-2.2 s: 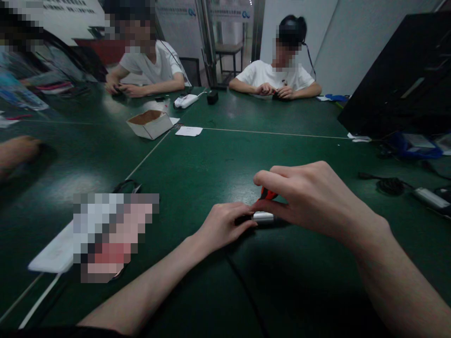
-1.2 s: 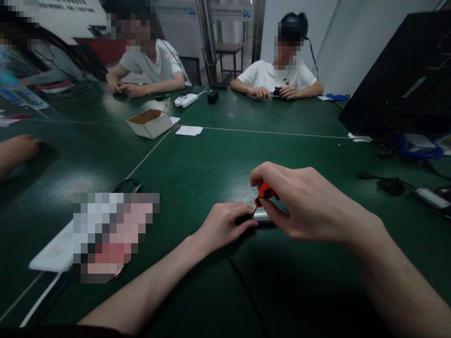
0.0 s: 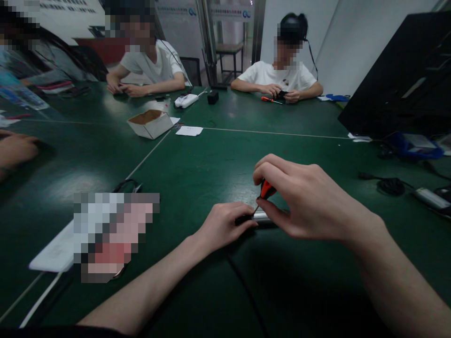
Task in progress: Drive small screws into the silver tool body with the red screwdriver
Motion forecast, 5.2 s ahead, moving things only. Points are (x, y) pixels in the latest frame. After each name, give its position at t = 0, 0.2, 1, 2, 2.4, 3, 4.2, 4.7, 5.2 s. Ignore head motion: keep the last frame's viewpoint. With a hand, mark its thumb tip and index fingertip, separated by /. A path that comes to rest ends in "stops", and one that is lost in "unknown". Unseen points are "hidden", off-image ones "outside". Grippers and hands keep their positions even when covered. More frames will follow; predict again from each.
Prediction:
right hand: (264, 200)/(261, 190) (266, 200)/(258, 192) (268, 201)/(260, 195) (263, 200)/(260, 190) (266, 205)/(260, 191) (261, 204)/(264, 195) (258, 205)/(268, 197) (263, 201)/(262, 191) (269, 205)/(261, 197)

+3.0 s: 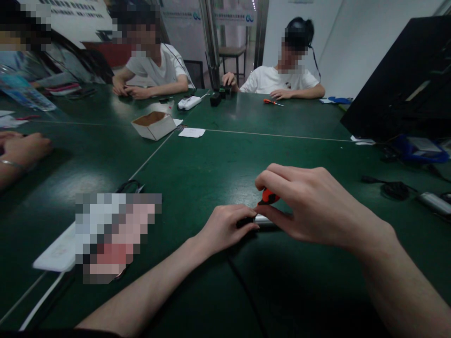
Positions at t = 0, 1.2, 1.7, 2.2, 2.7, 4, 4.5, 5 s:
right hand: (264, 207)/(266, 198) (260, 208)/(271, 201) (265, 205)/(265, 194) (271, 208)/(264, 200) (271, 207)/(265, 195) (272, 212)/(264, 200) (264, 205)/(269, 195) (261, 204)/(268, 195)

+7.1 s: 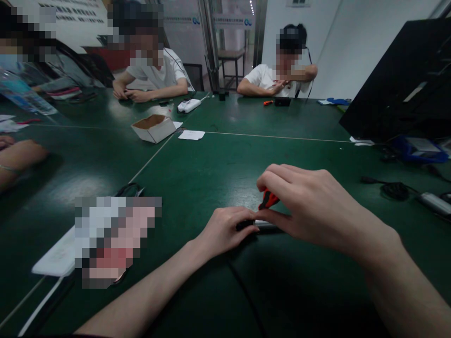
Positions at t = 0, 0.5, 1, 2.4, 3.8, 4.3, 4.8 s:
right hand: (260, 210)/(266, 197) (257, 209)/(268, 201) (266, 206)/(261, 197) (267, 212)/(261, 203) (271, 209)/(263, 199) (261, 208)/(266, 196) (256, 205)/(270, 198)

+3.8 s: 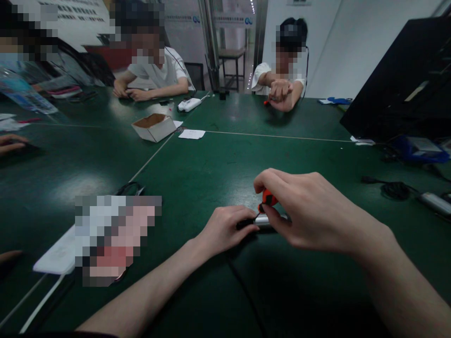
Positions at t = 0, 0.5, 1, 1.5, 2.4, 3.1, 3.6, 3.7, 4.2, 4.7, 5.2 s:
red and black screwdriver: (268, 198) (268, 197) (269, 198) (265, 198) (261, 200) (262, 197) (262, 192) (261, 189) (261, 176) (267, 172) (267, 172)
left hand: (258, 227)/(257, 224) (257, 228)/(256, 224) (257, 228)/(257, 223) (257, 227)/(256, 224) (256, 227)/(258, 220) (257, 227)/(256, 224) (256, 228)/(257, 222) (257, 228)/(257, 220) (257, 230)/(255, 216) stops
right hand: (271, 209)/(263, 198) (261, 207)/(266, 195) (255, 204)/(270, 197) (262, 204)/(258, 196) (248, 211)/(261, 200) (264, 207)/(256, 196) (247, 197)/(247, 182) (250, 197)/(244, 177) (264, 178)/(252, 162) (263, 175)/(262, 154) (259, 175)/(260, 155)

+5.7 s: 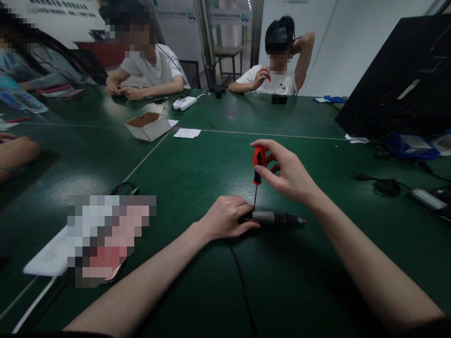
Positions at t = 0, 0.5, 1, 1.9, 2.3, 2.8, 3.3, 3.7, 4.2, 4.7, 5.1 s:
red and black screwdriver: (258, 169) (266, 170) (267, 169) (267, 169) (265, 168) (260, 168) (265, 166) (270, 167) (260, 165) (264, 165) (268, 166)
right hand: (258, 169)/(251, 149) (259, 168)/(261, 151) (258, 164)/(268, 150) (265, 168)/(266, 152) (263, 167)/(266, 146) (260, 168)/(256, 151) (261, 160)/(265, 147) (259, 159)/(272, 146) (262, 156)/(257, 145) (263, 157)/(263, 145) (261, 159)/(271, 145)

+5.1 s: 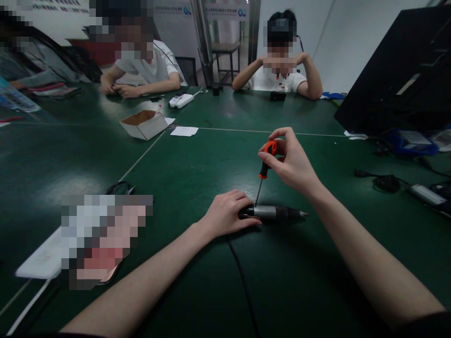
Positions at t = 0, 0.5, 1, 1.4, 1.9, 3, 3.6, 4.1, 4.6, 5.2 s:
right hand: (259, 155)/(269, 141) (260, 155)/(258, 142) (261, 155)/(258, 141) (258, 155)/(269, 143) (264, 154)/(257, 141) (260, 155)/(263, 141) (259, 155)/(268, 142) (258, 156)/(269, 141) (259, 156)/(260, 140) (260, 155)/(259, 140)

